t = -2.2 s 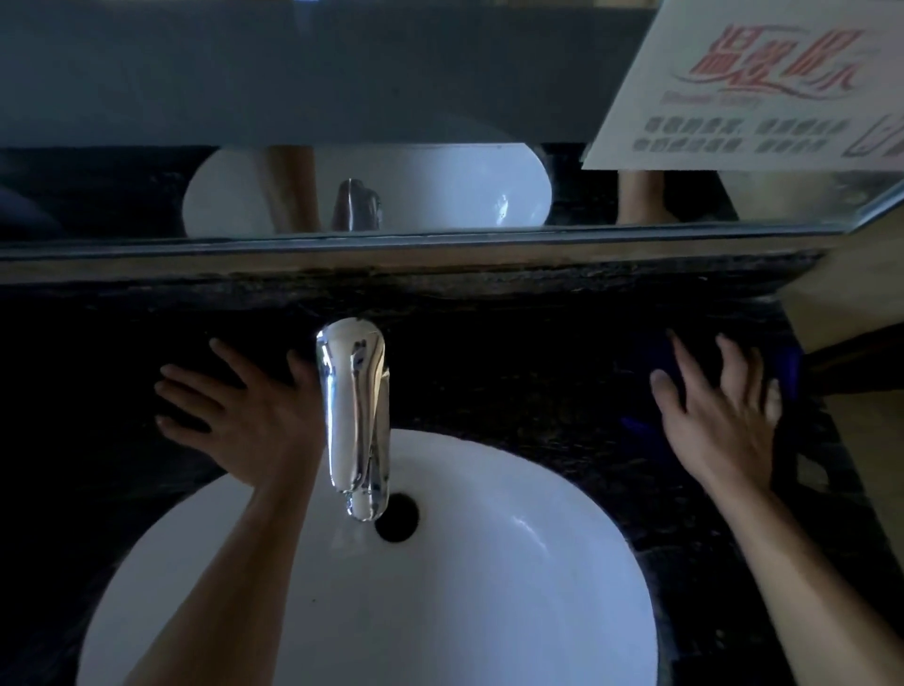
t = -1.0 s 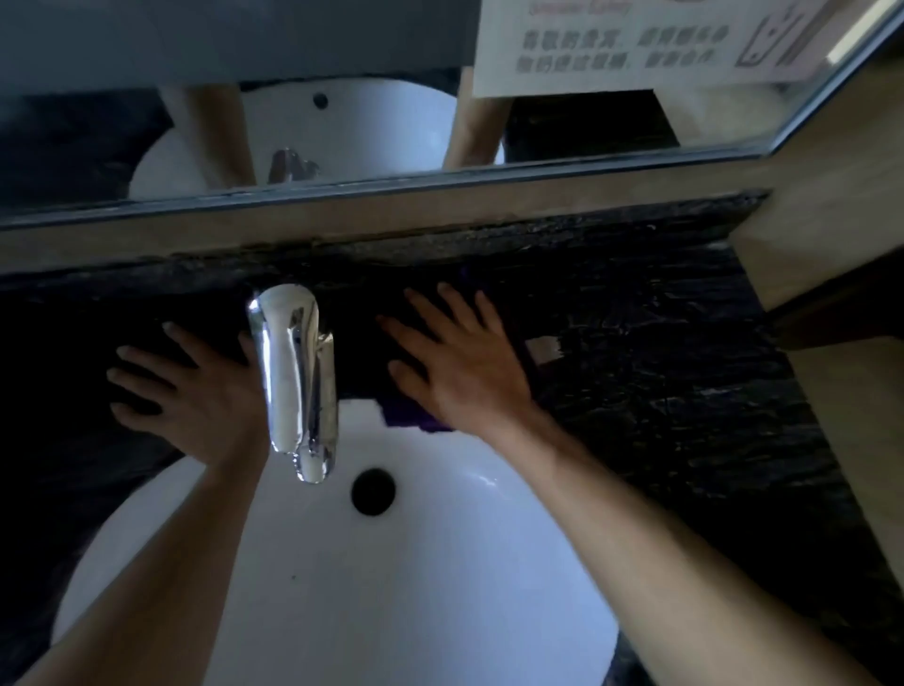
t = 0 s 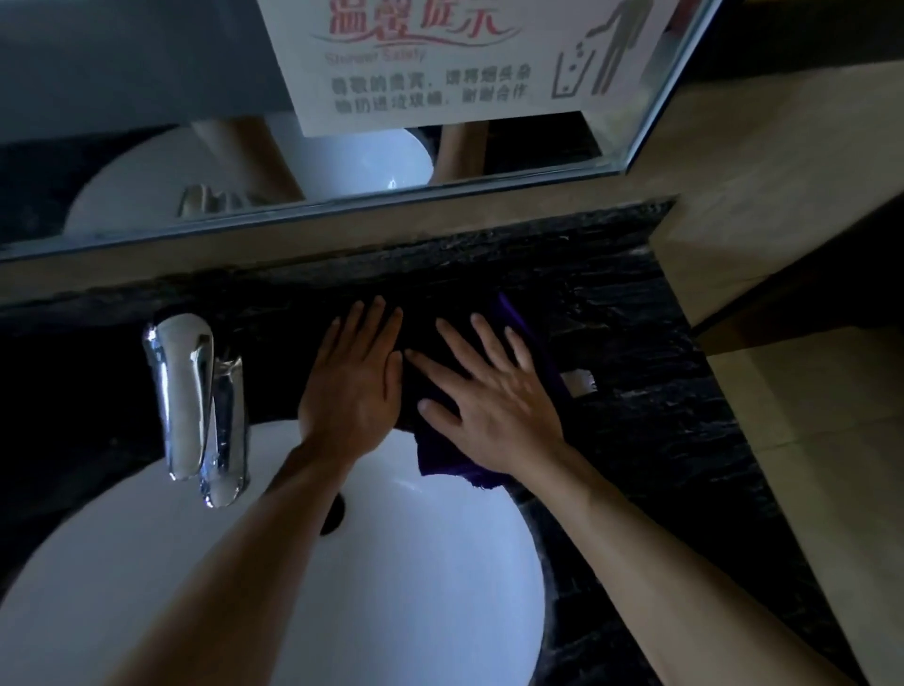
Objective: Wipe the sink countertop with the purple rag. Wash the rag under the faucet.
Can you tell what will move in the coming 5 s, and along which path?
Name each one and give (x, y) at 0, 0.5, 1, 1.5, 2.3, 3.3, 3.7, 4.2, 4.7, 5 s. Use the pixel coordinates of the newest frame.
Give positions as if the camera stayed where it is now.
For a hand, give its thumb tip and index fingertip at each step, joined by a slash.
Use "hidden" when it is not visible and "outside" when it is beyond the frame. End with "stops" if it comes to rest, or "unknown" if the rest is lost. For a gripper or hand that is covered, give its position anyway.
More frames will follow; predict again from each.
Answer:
purple rag: (484, 392) (586, 518) (652, 477) (605, 322) (452, 366) (563, 376) (629, 665) (606, 583) (604, 576) (611, 562)
left hand: (392, 352)/(388, 316) (408, 359)/(391, 313) (403, 356)/(391, 311) (401, 358)/(389, 313) (397, 343)/(371, 297) (399, 356)/(381, 314) (412, 448)/(398, 409) (168, 516)/(198, 494) (179, 420)/(193, 454) (164, 422)/(190, 440)
right hand: (426, 402)/(417, 354) (517, 512)/(533, 444) (600, 466)/(612, 412) (550, 302)/(578, 269) (395, 372)/(386, 329) (510, 379)/(512, 330) (564, 658)/(563, 572) (539, 570)/(545, 490) (529, 561)/(545, 486) (532, 602)/(562, 514)

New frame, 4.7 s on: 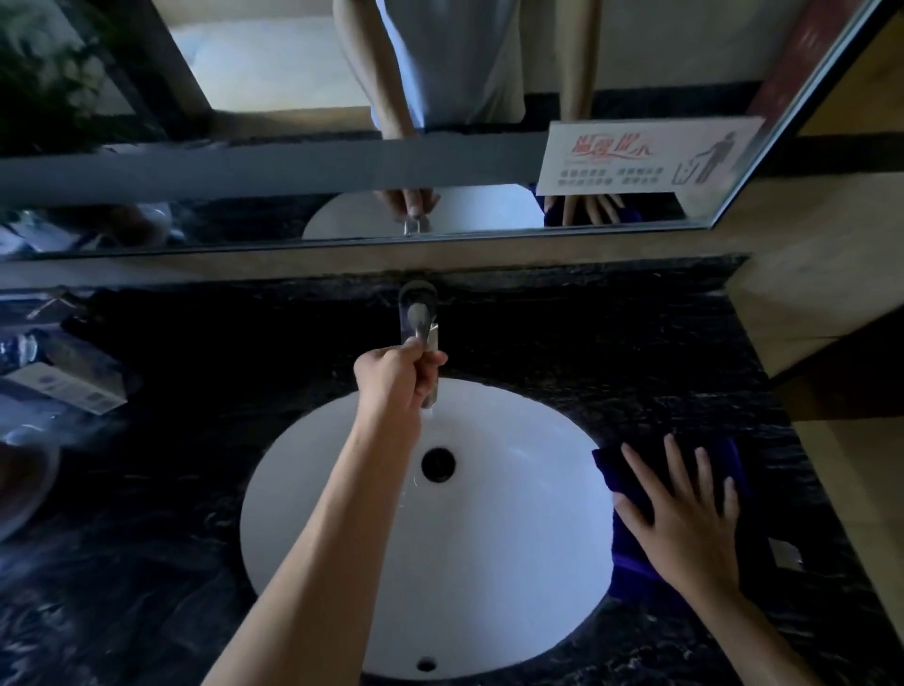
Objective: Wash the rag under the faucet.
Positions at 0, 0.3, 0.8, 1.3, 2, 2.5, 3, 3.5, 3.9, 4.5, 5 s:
purple rag: (675, 516) (680, 515) (500, 499) (429, 471) (451, 434) (483, 431) (414, 442) (392, 443) (479, 434) (423, 441) (428, 443)
left hand: (416, 347)/(435, 361) (413, 344)/(430, 356) (469, 495)/(478, 511) (386, 447)/(398, 450) (417, 452)/(417, 414) (444, 424)/(443, 421) (374, 425)/(378, 426) (351, 424)/(354, 423) (437, 422)/(445, 412) (409, 404)/(428, 427) (413, 401)/(429, 418)
right hand: (616, 498)/(630, 450) (612, 541)/(642, 475) (524, 484)/(522, 455) (475, 462)/(470, 439) (488, 433)/(482, 410) (511, 420)/(523, 419) (461, 414)/(456, 411) (424, 419)/(424, 416) (513, 413)/(510, 406) (409, 440)/(414, 424) (436, 394)/(435, 413)

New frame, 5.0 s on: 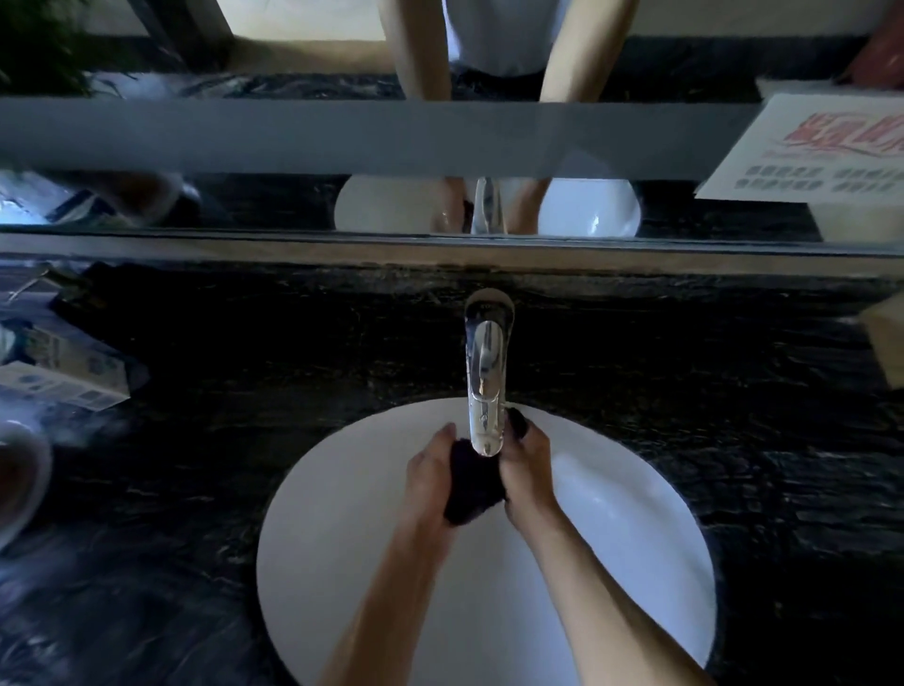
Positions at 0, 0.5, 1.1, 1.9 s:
left hand: (464, 427)/(479, 447) (438, 447)/(457, 458) (467, 418)/(478, 433) (406, 442)/(430, 455)
right hand: (488, 417)/(485, 438) (535, 459)/(520, 449) (487, 447)/(488, 421) (523, 432)/(496, 449)

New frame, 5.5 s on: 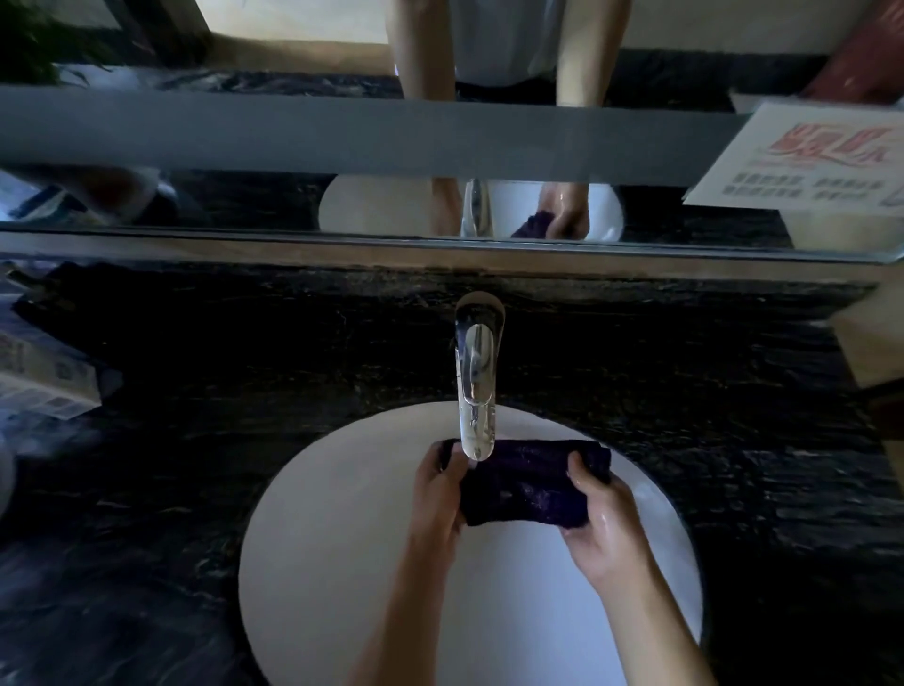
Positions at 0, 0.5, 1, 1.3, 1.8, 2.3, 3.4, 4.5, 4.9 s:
purple rag: (524, 482) (479, 484) (436, 485) (494, 484) (445, 473) (483, 480) (475, 496) (470, 590) (472, 622)

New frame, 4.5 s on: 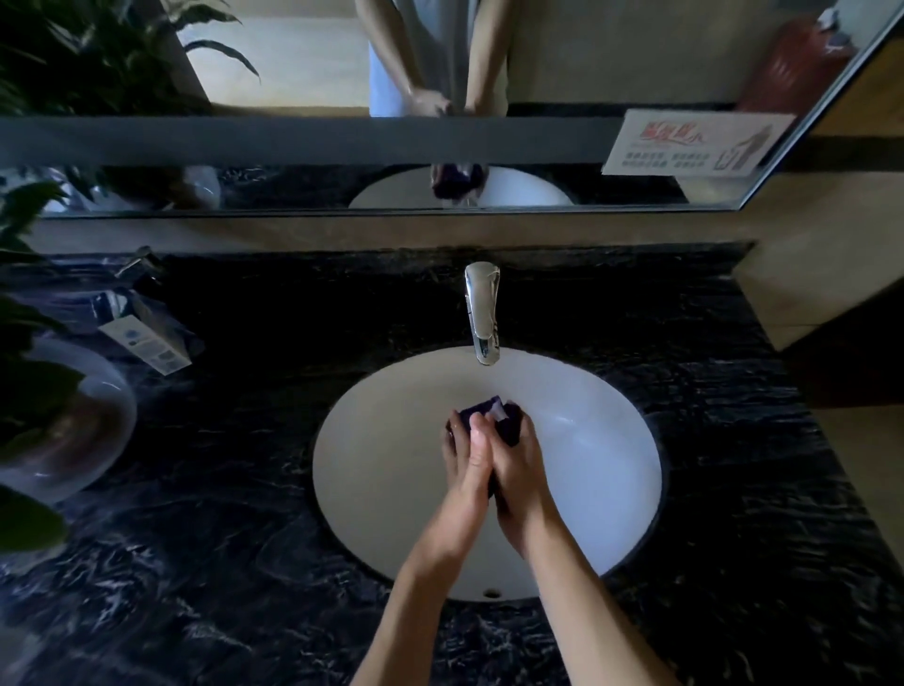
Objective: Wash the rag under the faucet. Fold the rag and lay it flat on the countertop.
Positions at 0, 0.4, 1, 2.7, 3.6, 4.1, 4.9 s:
purple rag: (494, 427) (498, 450) (512, 408) (494, 454) (488, 438) (487, 443) (754, 536)
left hand: (484, 428)/(497, 407) (468, 413)/(518, 447) (513, 385)/(543, 406) (512, 473)/(505, 483) (459, 408)/(473, 411) (451, 446)/(433, 419) (693, 513)/(690, 519)
right hand: (469, 419)/(481, 408) (495, 418)/(487, 410) (491, 374)/(483, 384) (491, 421)/(487, 431) (507, 438)/(494, 421) (557, 420)/(548, 413) (809, 518)/(794, 508)

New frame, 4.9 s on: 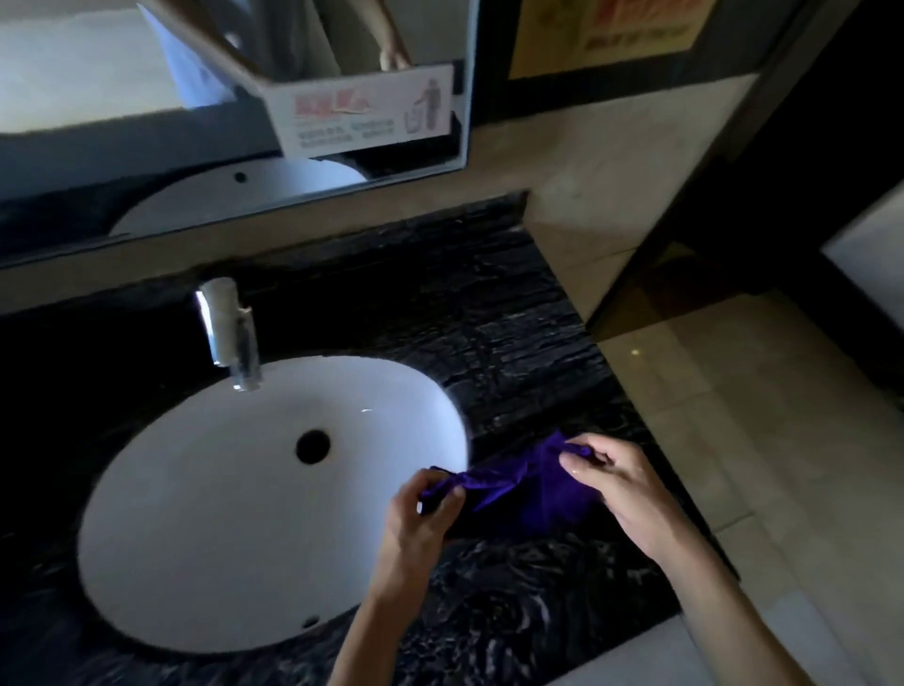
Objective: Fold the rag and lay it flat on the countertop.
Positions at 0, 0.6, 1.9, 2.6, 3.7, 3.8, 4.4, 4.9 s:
purple rag: (516, 491) (562, 512) (532, 403) (498, 337) (500, 341) (501, 340) (511, 332) (530, 404)
left hand: (462, 486)/(460, 492) (543, 470)/(547, 464) (459, 366)/(466, 364) (419, 305)/(412, 292) (449, 308)/(448, 300) (442, 294)/(445, 297) (460, 315)/(456, 305) (533, 550)/(531, 532)
right hand: (557, 459)/(551, 451) (568, 505)/(558, 466) (563, 338)/(561, 334) (536, 268)/(539, 266) (558, 287)/(529, 289) (556, 288)/(528, 291) (565, 296)/(564, 300) (630, 499)/(628, 480)

